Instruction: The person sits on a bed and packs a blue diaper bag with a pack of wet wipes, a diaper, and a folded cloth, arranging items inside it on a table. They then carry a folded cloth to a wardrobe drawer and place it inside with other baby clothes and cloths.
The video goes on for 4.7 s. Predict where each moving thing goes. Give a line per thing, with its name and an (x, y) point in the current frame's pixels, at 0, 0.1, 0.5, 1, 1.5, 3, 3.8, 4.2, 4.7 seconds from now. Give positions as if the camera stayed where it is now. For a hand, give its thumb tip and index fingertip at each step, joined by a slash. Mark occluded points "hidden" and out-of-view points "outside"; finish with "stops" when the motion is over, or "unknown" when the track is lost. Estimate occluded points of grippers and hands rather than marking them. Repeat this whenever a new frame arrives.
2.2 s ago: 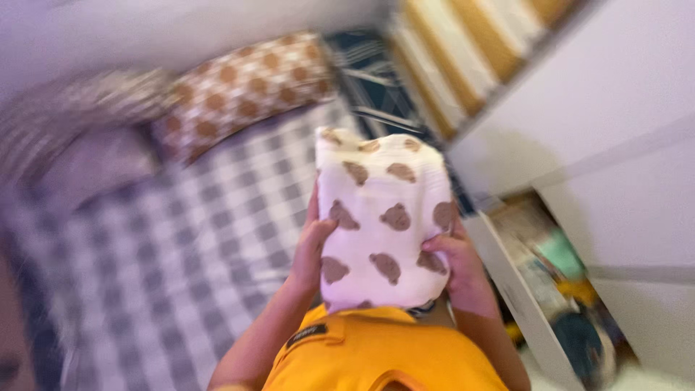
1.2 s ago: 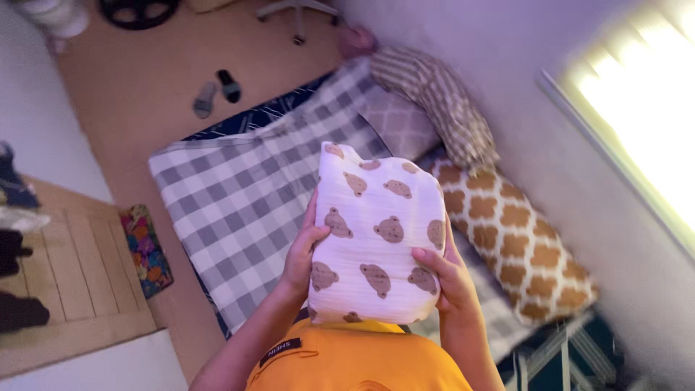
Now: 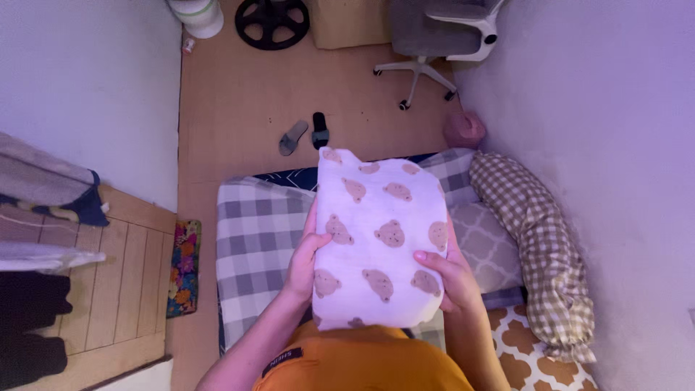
white bear-print folded cloth: (380, 241) (377, 215) (384, 123) (405, 19) outside outside outside outside outside
left hand: (327, 236)/(331, 190) (325, 208)/(329, 165) (341, 117)/(341, 91) (372, 3)/outside outside outside outside outside outside
right hand: (419, 255)/(427, 203) (416, 230)/(423, 183) (418, 132)/(423, 102) (435, 24)/outside outside outside outside outside outside

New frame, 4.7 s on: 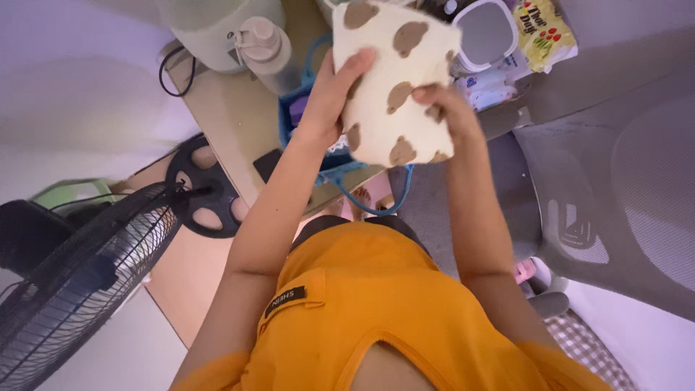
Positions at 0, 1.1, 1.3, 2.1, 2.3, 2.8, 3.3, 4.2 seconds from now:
white bear-print folded cloth: (395, 85) (388, 103) (367, 135) (331, 155) (330, 159) (340, 163) (334, 151) (339, 157)
left hand: (357, 55)/(363, 47) (339, 173)/(342, 139) (345, 168)/(353, 142) (332, 145)/(323, 132) (333, 165)/(320, 139) (324, 160)/(323, 153) (344, 165)/(344, 162) (376, 172)/(372, 169)
right hand: (420, 95)/(414, 85) (407, 91)/(392, 85) (389, 122)/(375, 116) (338, 147)/(327, 135) (334, 152)/(322, 134) (354, 156)/(342, 142) (359, 149)/(347, 136) (370, 166)/(372, 146)

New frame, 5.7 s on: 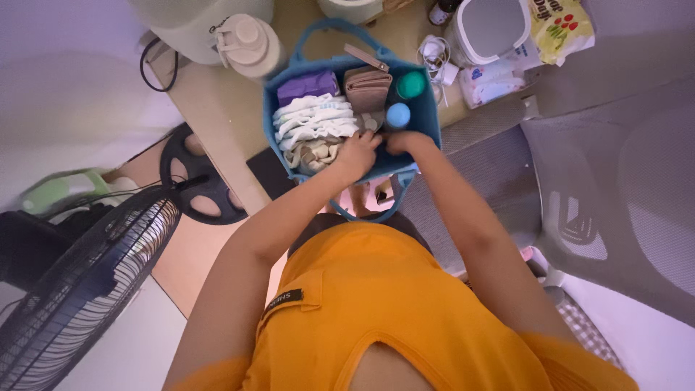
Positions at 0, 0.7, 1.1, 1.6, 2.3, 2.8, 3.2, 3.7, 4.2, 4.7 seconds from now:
white bear-print folded cloth: (324, 155) (318, 154) (343, 155) (337, 155) (318, 154) (317, 156) (317, 156) (317, 156) (317, 156) hidden
bottle with light blue cap: (397, 116) (397, 116) (397, 116) (397, 116) (398, 119) (399, 116) (401, 115) (381, 136) (381, 136) hidden
left hand: (378, 146)/(383, 133) (366, 159)/(374, 143) (327, 168)/(329, 143) (316, 159)/(322, 144) (388, 168)/(378, 144) (388, 175)/(394, 163) (387, 148)/(384, 133) (433, 178)/(446, 173) (467, 367)/(477, 374) outside
right hand: (386, 153)/(373, 145) (368, 151)/(365, 140) (366, 158)/(356, 131) (354, 154)/(346, 138) (395, 130)/(401, 102) (387, 130)/(411, 99) (391, 129)/(419, 98) (532, 237)/(511, 201) outside outside

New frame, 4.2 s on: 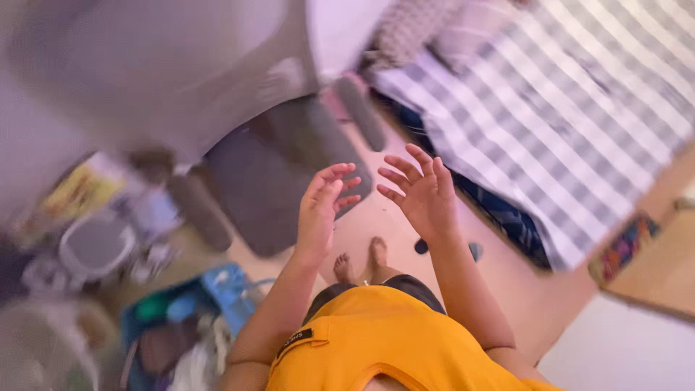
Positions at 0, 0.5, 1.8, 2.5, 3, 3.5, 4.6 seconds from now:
left hand: (337, 183)/(345, 168) (528, 164)/(540, 159) outside outside outside outside outside
right hand: (440, 161)/(410, 149) (649, 214)/(620, 187) outside outside outside outside outside

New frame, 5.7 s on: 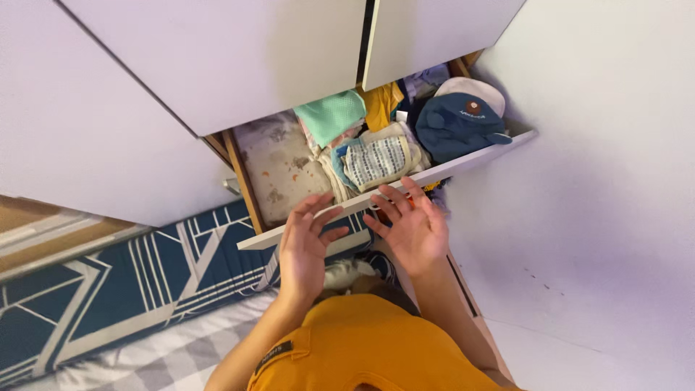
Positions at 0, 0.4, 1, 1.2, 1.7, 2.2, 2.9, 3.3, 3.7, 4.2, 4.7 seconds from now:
blue scallop-patterned baby cloth: (378, 160) (378, 160) (378, 160) (378, 160) (377, 159) (376, 134) (320, 144) (330, 135) (313, 140) stops
left hand: (305, 215)/(318, 198) (319, 198)/(326, 183) (348, 165)/(353, 158) (337, 162)/(343, 157) (330, 159)/(336, 154) (351, 157)/(350, 156) (316, 152)/(316, 138) (323, 157)/(327, 148) (297, 151)/(305, 144) stops
right hand: (427, 199)/(405, 179) (421, 181)/(404, 162) (386, 156)/(384, 145) (377, 163)/(372, 146) (376, 173)/(374, 162) (373, 149)/(370, 137) (338, 160)/(329, 141) (343, 143)/(340, 127) (335, 141)/(327, 123) (347, 135)/(338, 127) (363, 167)/(352, 153)

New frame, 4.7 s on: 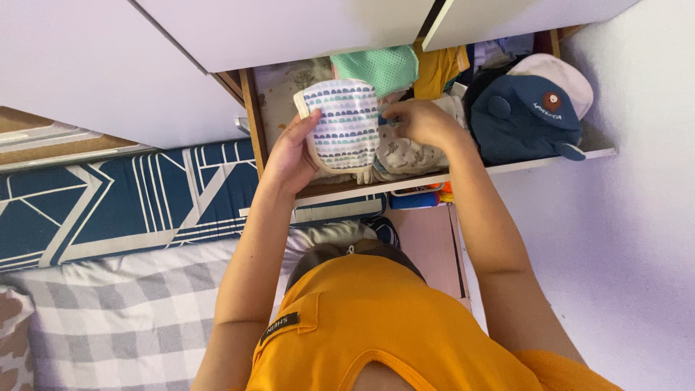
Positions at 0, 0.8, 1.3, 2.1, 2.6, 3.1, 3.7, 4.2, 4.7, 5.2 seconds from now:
blue scallop-patterned baby cloth: (341, 126) (336, 109) (335, 93) (323, 99) (307, 92) (301, 93) (301, 94) (303, 97) (311, 97) (310, 95)
dinosaur-print baby cloth: (408, 151) (389, 143) (373, 123) (356, 133) (342, 127) (337, 127) (337, 125) (341, 132) (346, 132) (346, 128)
cream folded washcloth: (450, 111) (450, 111) (450, 111) (450, 111) (450, 111) (450, 111) (450, 111) (450, 111) (435, 135) (442, 125)
left hand: (315, 111)/(333, 103) (312, 103)/(327, 94) (357, 126)/(349, 96) (340, 130)/(336, 104) (324, 127)/(321, 101) (319, 125)/(317, 100) (320, 127)/(318, 101) (323, 130)/(319, 104) (327, 130)/(325, 103) (328, 123)/(331, 102)
right hand: (393, 135)/(385, 115) (413, 133)/(406, 119) (375, 92)/(376, 80) (399, 114)/(392, 98) (391, 129)/(386, 103) (403, 128)/(400, 112) (410, 133)/(409, 107) (423, 131)/(427, 104) (446, 131)/(464, 130) (443, 111)/(454, 110)

